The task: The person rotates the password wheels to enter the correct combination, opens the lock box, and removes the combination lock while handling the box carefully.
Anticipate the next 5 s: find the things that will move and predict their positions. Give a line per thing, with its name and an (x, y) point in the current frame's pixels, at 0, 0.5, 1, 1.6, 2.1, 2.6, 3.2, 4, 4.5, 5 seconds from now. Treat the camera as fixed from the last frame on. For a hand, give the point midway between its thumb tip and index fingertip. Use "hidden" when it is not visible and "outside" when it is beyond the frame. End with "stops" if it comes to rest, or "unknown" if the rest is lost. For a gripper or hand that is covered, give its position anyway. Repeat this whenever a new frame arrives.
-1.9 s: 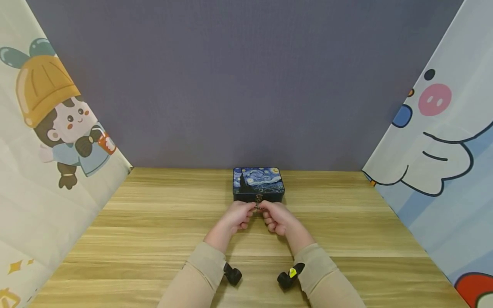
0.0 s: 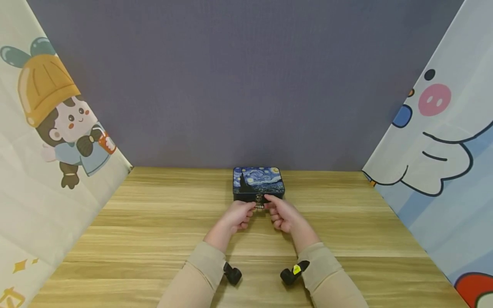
right hand: (267, 202) (267, 205) (266, 208) stops

